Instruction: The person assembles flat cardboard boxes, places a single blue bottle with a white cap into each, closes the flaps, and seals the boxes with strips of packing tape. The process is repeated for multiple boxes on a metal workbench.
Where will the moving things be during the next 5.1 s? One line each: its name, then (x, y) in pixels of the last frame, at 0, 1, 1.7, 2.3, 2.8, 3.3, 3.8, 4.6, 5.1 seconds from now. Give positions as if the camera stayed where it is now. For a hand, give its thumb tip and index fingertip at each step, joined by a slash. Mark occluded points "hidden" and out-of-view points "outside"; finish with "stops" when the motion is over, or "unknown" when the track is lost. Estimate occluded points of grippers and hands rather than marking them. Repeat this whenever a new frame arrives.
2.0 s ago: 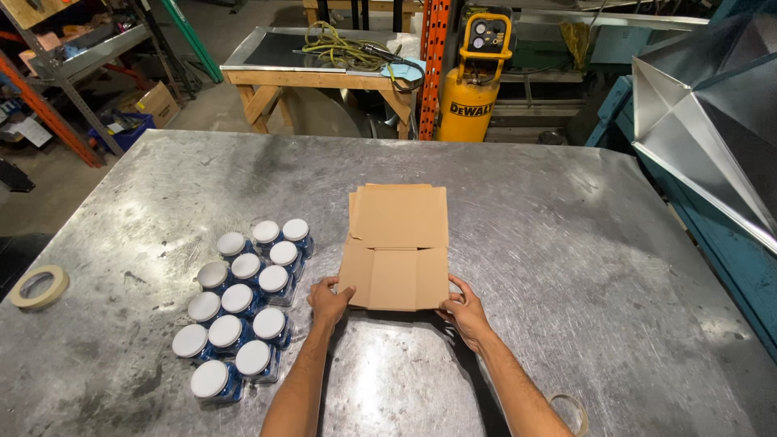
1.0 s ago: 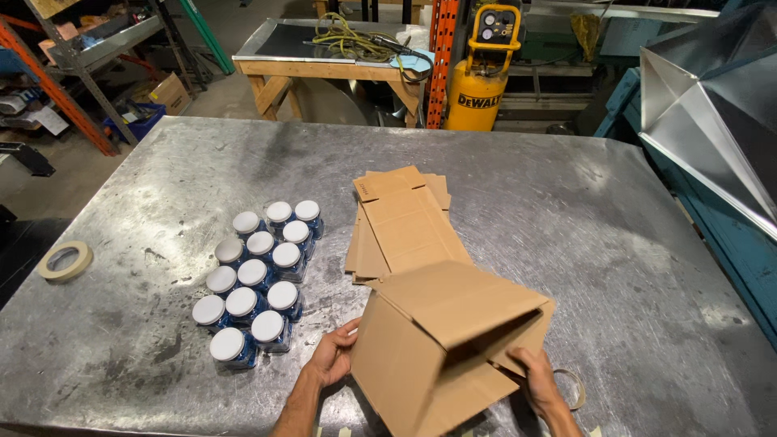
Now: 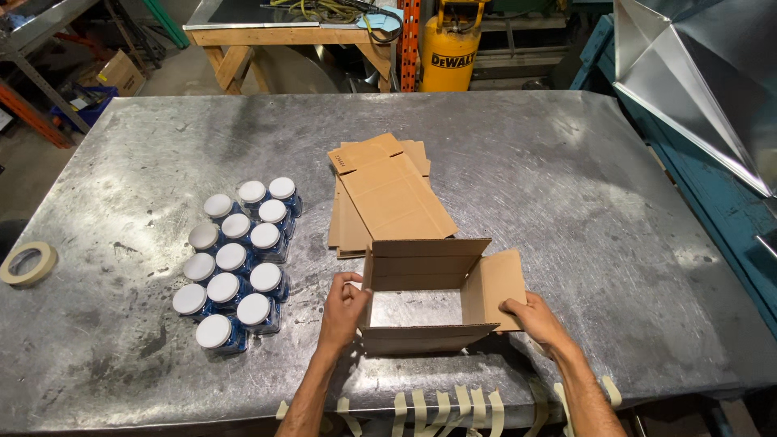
brown cardboard box: (430, 299) (426, 303) (420, 303) (418, 306) (419, 312) stops
left hand: (373, 294)/(363, 281) (348, 296)/(343, 302) (375, 328)/(386, 318) (386, 314)/(345, 246) (379, 309)/(364, 273) (375, 307)/(366, 287) (370, 311)/(367, 287) (372, 314)/(367, 289) (380, 328)/(366, 296)
right hand: (503, 309)/(503, 311) (502, 322)/(514, 287) (477, 337)/(469, 333) (461, 322)/(497, 270) (461, 323)/(473, 274) (471, 320)/(472, 290) stops

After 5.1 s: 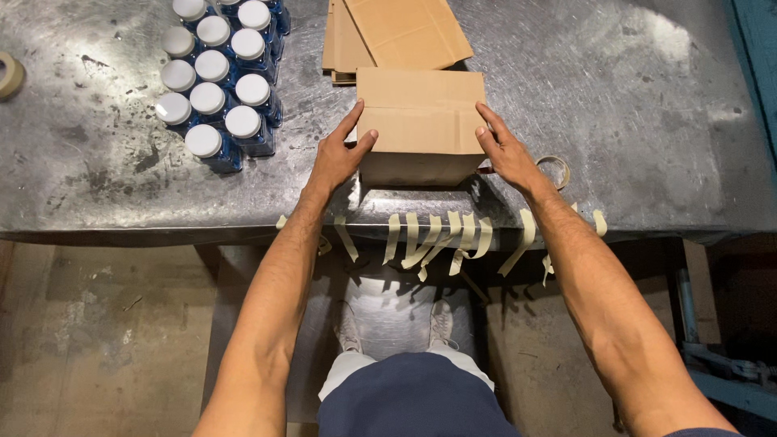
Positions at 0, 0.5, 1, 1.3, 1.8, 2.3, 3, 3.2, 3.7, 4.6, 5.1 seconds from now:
strip of masking tape: (447, 235) (447, 235) (447, 235) (447, 235) (447, 235) (447, 235) (447, 235) (447, 235) (447, 235) (438, 251) (452, 259)
right hand: (479, 128)/(477, 104) (483, 125)/(480, 104) (483, 127)/(480, 105) (480, 126)/(477, 106) (480, 135)/(478, 109) (476, 137)/(483, 108) (464, 262)/(454, 264) (439, 270)/(440, 261) (434, 268)/(442, 255) (433, 279)/(432, 275) (448, 290)/(450, 282)

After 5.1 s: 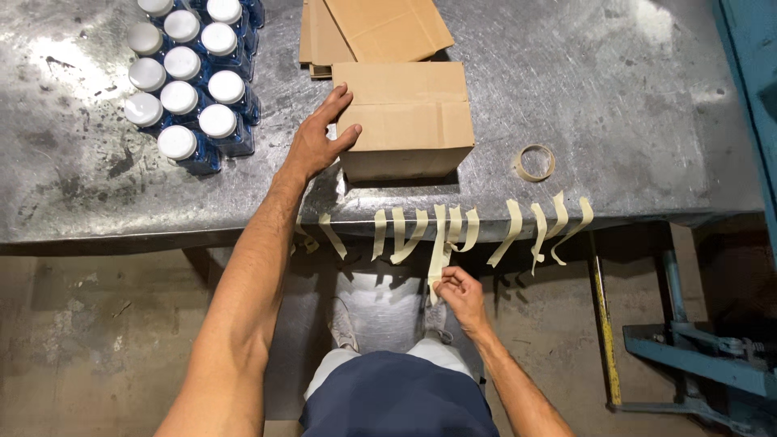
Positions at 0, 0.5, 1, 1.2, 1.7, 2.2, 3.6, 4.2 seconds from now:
strip of masking tape: (438, 252) (407, 275) (416, 135) (416, 120) (420, 105) stops
left hand: (359, 128)/(352, 94) (361, 132)/(352, 97) (361, 133)/(354, 97) (360, 132)/(354, 97) (361, 132)/(354, 96) (360, 131)/(352, 96) (359, 132)/(352, 96) (364, 132)/(366, 117)
right hand: (436, 283)/(438, 275) (429, 265)/(420, 261) (453, 114)/(447, 103) (458, 103)/(456, 98) (456, 104)/(462, 92) (466, 96)/(475, 94) (465, 111)/(476, 91) (457, 111)/(448, 102)

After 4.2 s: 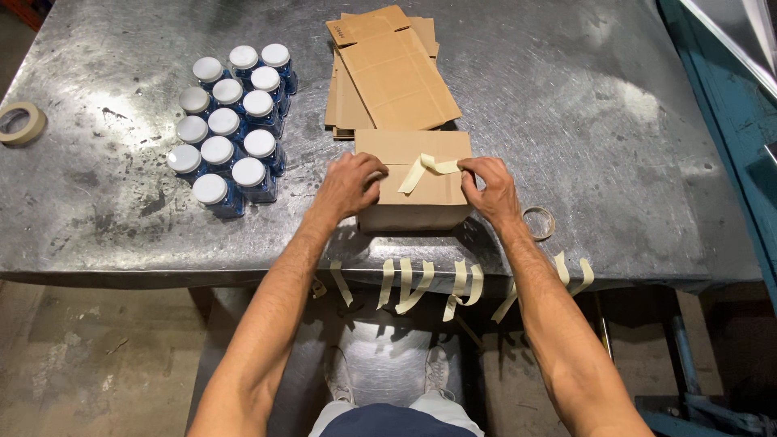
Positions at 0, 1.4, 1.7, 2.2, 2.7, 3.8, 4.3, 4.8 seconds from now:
strip of masking tape: (431, 165) (418, 160) (420, 167) (417, 171) (415, 167) stops
left hand: (382, 188)/(385, 175) (375, 152)/(380, 149) (375, 179)/(382, 168) (381, 186)/(380, 169) (371, 175)/(372, 167) (357, 163)/(362, 163) (382, 167)/(379, 161) (409, 185)/(411, 162)
right hand: (467, 174)/(459, 166) (462, 173)/(464, 152) (461, 173)/(463, 152) (460, 172)/(454, 162) (461, 173)/(456, 161) (460, 174)/(454, 165) (461, 173)/(455, 166) (431, 193)/(417, 167)

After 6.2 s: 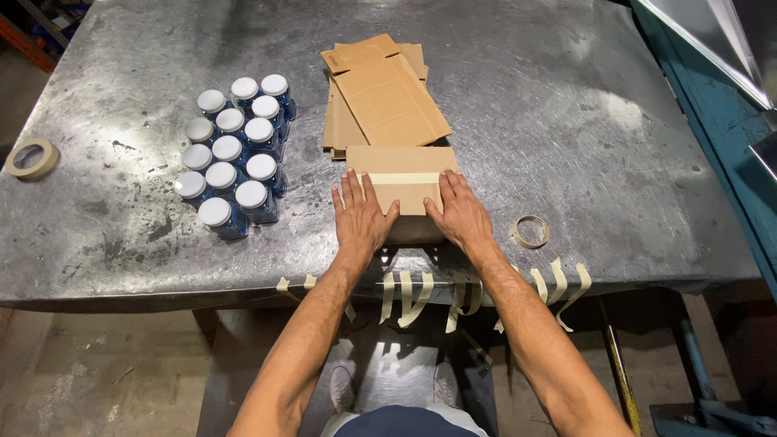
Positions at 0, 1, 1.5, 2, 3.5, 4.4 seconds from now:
brown cardboard box: (402, 193) (402, 193) (405, 191) (407, 197) (409, 195) (404, 209)
left hand: (399, 202)/(365, 176) (399, 206)/(386, 179) (396, 199)/(379, 169) (342, 170)/(350, 190) (347, 193)/(337, 189) (377, 253)/(343, 218)
right hand: (425, 201)/(441, 176) (418, 205)/(422, 181) (446, 192)/(462, 163) (474, 166)/(462, 181) (476, 201)/(475, 203) (453, 199)/(460, 164)

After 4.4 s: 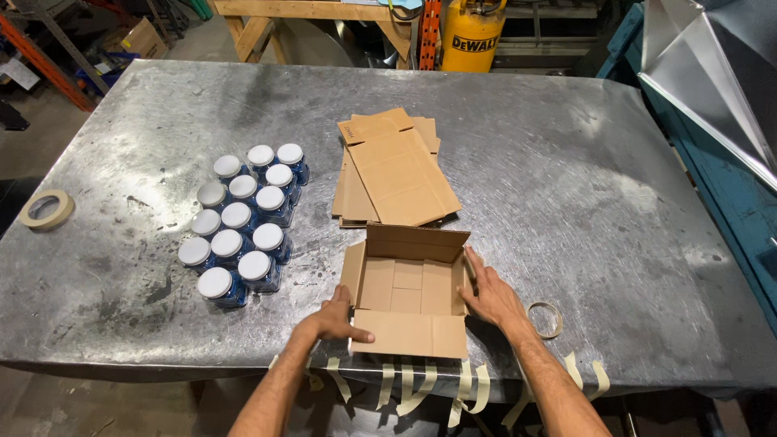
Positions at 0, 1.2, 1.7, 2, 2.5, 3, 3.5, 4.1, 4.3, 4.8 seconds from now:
brown cardboard box: (409, 291) (400, 280) (394, 278) (393, 283) (393, 282) (399, 280) (395, 281) (395, 269) (396, 271) (400, 274)
blue jar with white cap: (257, 269) (257, 269) (257, 269) (257, 269) (260, 263) (370, 235) (400, 279) stops
left hand: (379, 339)/(346, 293) (368, 332)/(341, 275) (360, 328)/(336, 271) (298, 270)/(285, 255) (266, 274)/(245, 244) (380, 250)/(359, 221) (407, 293)/(394, 265) (320, 251)/(321, 236) (310, 262)/(297, 246) (352, 268)/(355, 261)
right hand: (461, 286)/(470, 248) (457, 268)/(455, 237) (447, 266)/(443, 236) (446, 267)/(442, 238) (446, 265)/(442, 234) (447, 265)/(443, 234) (446, 265)/(443, 234) (447, 259)/(444, 232) (458, 246)/(469, 217) (455, 274)/(451, 266)

